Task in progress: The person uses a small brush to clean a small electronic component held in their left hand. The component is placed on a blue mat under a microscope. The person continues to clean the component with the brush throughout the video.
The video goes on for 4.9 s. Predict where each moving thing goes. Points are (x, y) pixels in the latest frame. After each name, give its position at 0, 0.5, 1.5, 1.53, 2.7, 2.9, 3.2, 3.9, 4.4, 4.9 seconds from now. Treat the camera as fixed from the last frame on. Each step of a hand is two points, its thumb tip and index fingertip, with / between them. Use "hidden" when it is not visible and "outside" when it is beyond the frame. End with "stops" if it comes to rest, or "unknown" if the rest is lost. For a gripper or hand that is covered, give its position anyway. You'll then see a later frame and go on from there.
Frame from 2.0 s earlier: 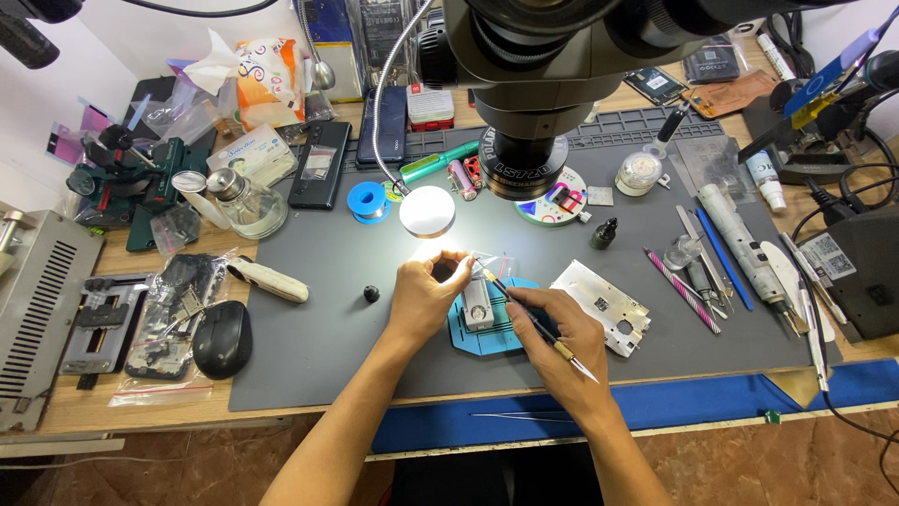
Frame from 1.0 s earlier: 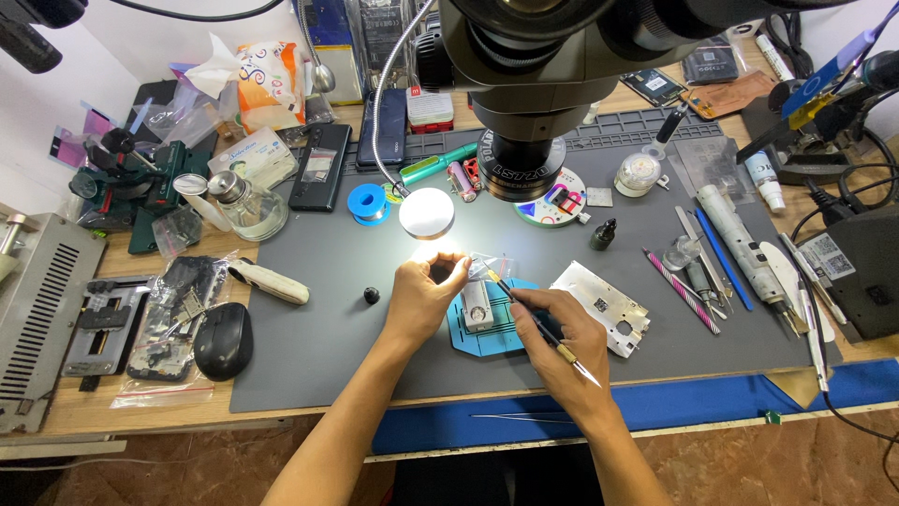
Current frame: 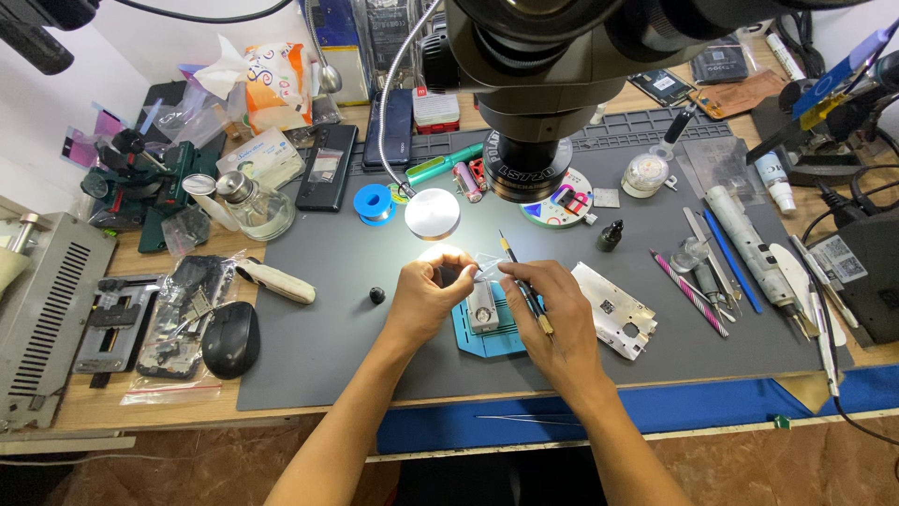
thin black and brass brush tool: (528, 292) (560, 305) (543, 269) (542, 269) (542, 267) (542, 267) (541, 266) (543, 267) (501, 286) (503, 286)
tiny electronic component: (478, 270) (475, 271) (453, 254) (453, 254) (456, 256) (456, 257) (455, 257) (456, 257) (462, 265) (466, 262)
left hand: (477, 271)/(476, 269) (477, 272)/(477, 273) (454, 262)/(453, 250) (455, 263)/(453, 251) (457, 263)/(452, 255) (457, 264)/(453, 255) (458, 263)/(454, 256) (458, 262)/(453, 255) (466, 264)/(464, 262) (468, 265)/(469, 266)
right hand: (504, 279)/(498, 265) (527, 285)/(524, 275) (492, 255)/(496, 242) (493, 254)/(497, 242) (492, 264)/(491, 254) (492, 264)/(491, 254) (492, 265)/(491, 254) (496, 263)/(493, 251) (467, 271)/(471, 266) (472, 269)/(474, 268)

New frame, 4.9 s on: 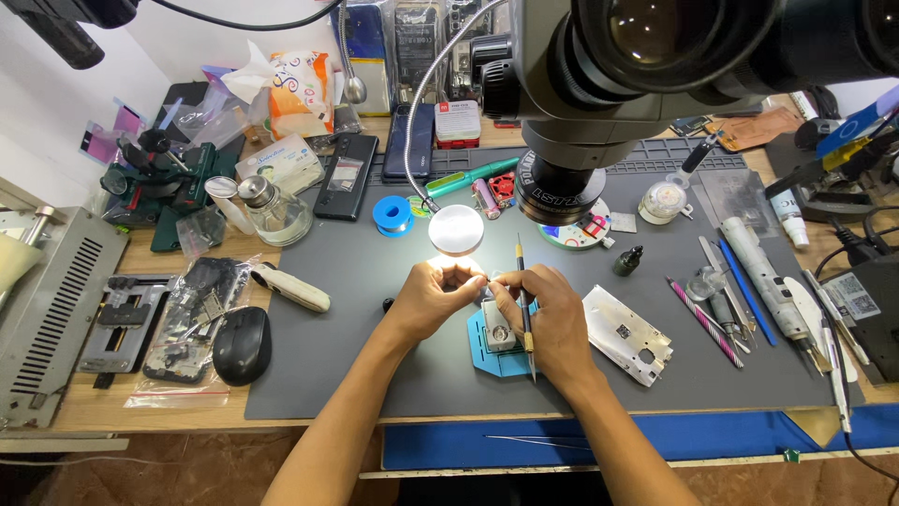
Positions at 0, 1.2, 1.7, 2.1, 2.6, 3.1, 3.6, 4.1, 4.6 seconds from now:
left hand: (489, 283)/(489, 284) (491, 282)/(494, 280) (489, 283)/(497, 280) (493, 287)/(494, 287) (489, 279)/(494, 291) (492, 272)/(494, 281) (475, 267)/(478, 302) (493, 288)/(498, 279) (488, 275)/(493, 290)

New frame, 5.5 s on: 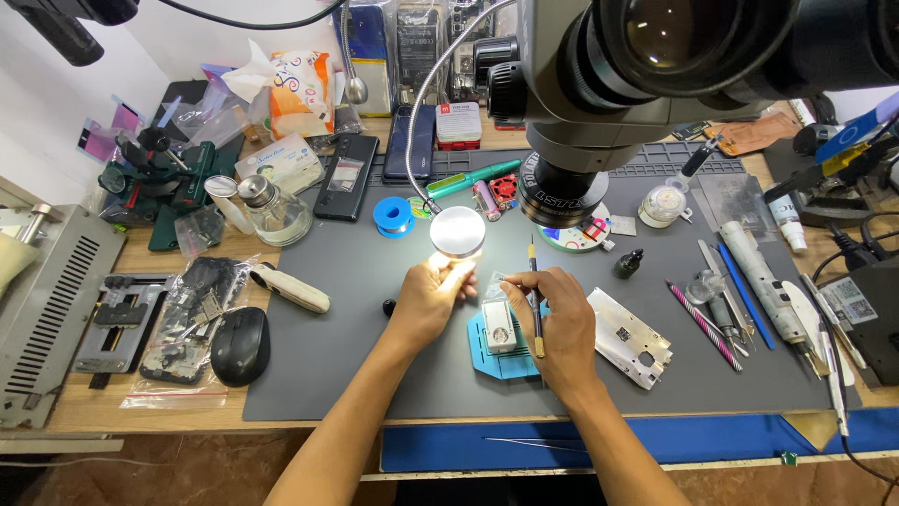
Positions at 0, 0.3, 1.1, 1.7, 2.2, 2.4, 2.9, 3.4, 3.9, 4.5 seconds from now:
left hand: (476, 261)/(478, 291) (474, 268)/(465, 289) (475, 266)/(475, 290) (496, 282)/(501, 280) (496, 284)/(500, 282) (487, 280)/(497, 279) (487, 283)/(492, 267) (508, 366)/(497, 285) (510, 360)/(490, 278) (499, 281)/(502, 285)
right hand: (507, 283)/(509, 282) (506, 284)/(510, 283) (508, 288)/(510, 285) (503, 289)/(506, 285) (500, 290)/(503, 285) (503, 289)/(504, 284) (502, 290)/(503, 286) (525, 283)/(527, 282) (530, 286)/(532, 283) (521, 288)/(521, 285)

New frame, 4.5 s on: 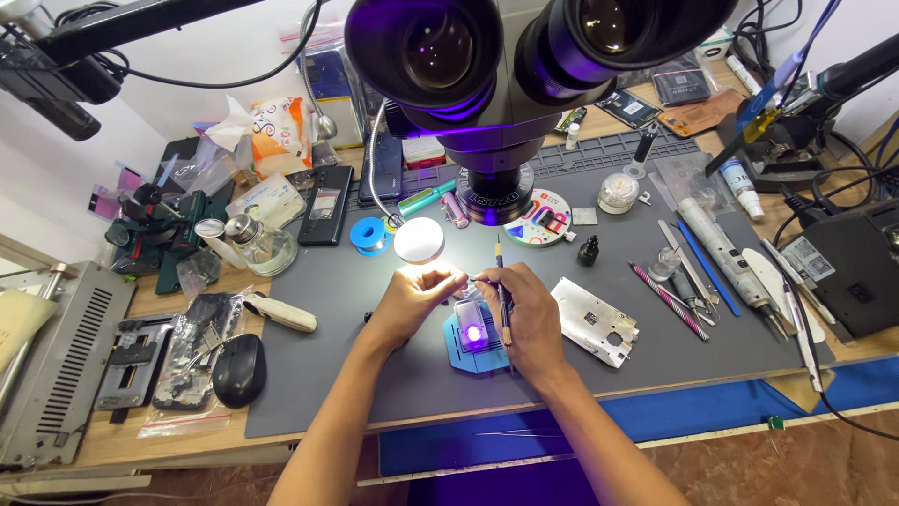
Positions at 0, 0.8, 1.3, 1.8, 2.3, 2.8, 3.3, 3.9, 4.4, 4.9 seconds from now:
thin black and brass brush tool: (503, 298) (599, 335) (615, 364) (611, 361) (615, 365) (517, 308) (511, 309) (495, 308) stops
left hand: (464, 280)/(468, 284) (448, 272)/(447, 292) (447, 269)/(450, 279) (448, 269)/(449, 279) (449, 269)/(450, 282) (439, 264)/(445, 275) (439, 269)/(445, 273) (441, 268)/(434, 277) stops
right hand: (478, 283)/(478, 281) (570, 312)/(571, 284) (594, 343)/(593, 331) (589, 340)/(588, 329) (590, 341)/(585, 331) (486, 297)/(488, 281) (480, 295)/(478, 282) (474, 298)/(469, 283) stops

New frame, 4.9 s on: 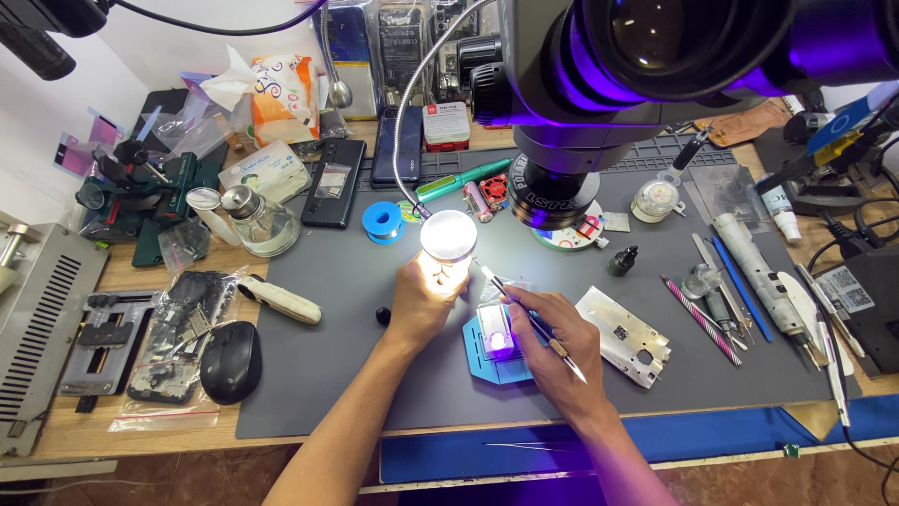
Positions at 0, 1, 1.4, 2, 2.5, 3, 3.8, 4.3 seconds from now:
thin black and brass brush tool: (532, 322) (532, 322) (532, 322) (533, 323) (534, 323) (542, 320) (560, 345) (559, 346)
left hand: (466, 273)/(460, 279) (466, 270)/(461, 278) (464, 274)/(461, 278) (467, 275)/(462, 276) (464, 273)/(461, 279) (471, 265)/(470, 278) (476, 266)/(486, 289) (473, 264)/(480, 287)
right hand: (513, 310)/(506, 290) (513, 310)/(506, 290) (512, 311)/(505, 291) (513, 311)/(505, 291) (514, 310)/(506, 292) (522, 305)/(516, 289) (531, 323)/(529, 307) (528, 325)/(527, 309)

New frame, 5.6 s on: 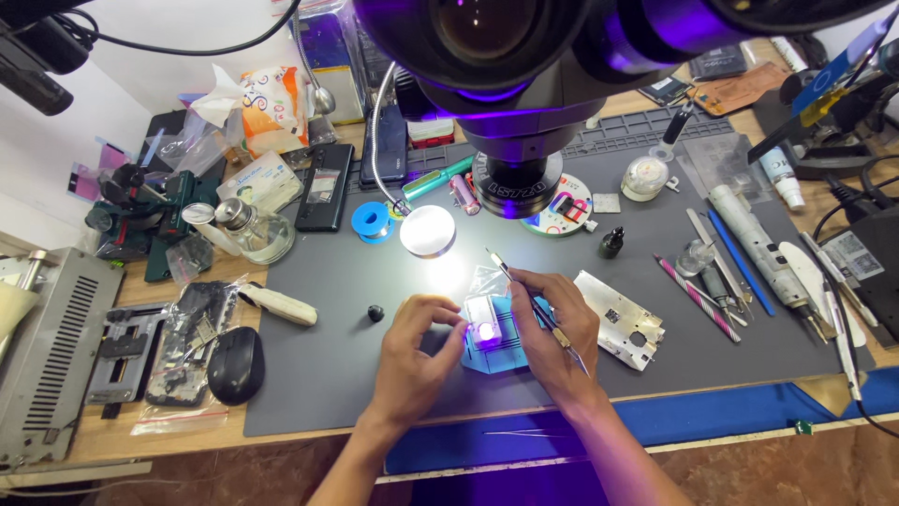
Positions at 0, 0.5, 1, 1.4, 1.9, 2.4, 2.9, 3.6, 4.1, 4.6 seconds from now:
thin black and brass brush tool: (539, 312) (546, 313) (546, 318) (539, 318) (540, 320) (548, 322) (559, 325) (554, 319) stops
left hand: (462, 325)/(460, 327) (478, 335)/(477, 333) stops

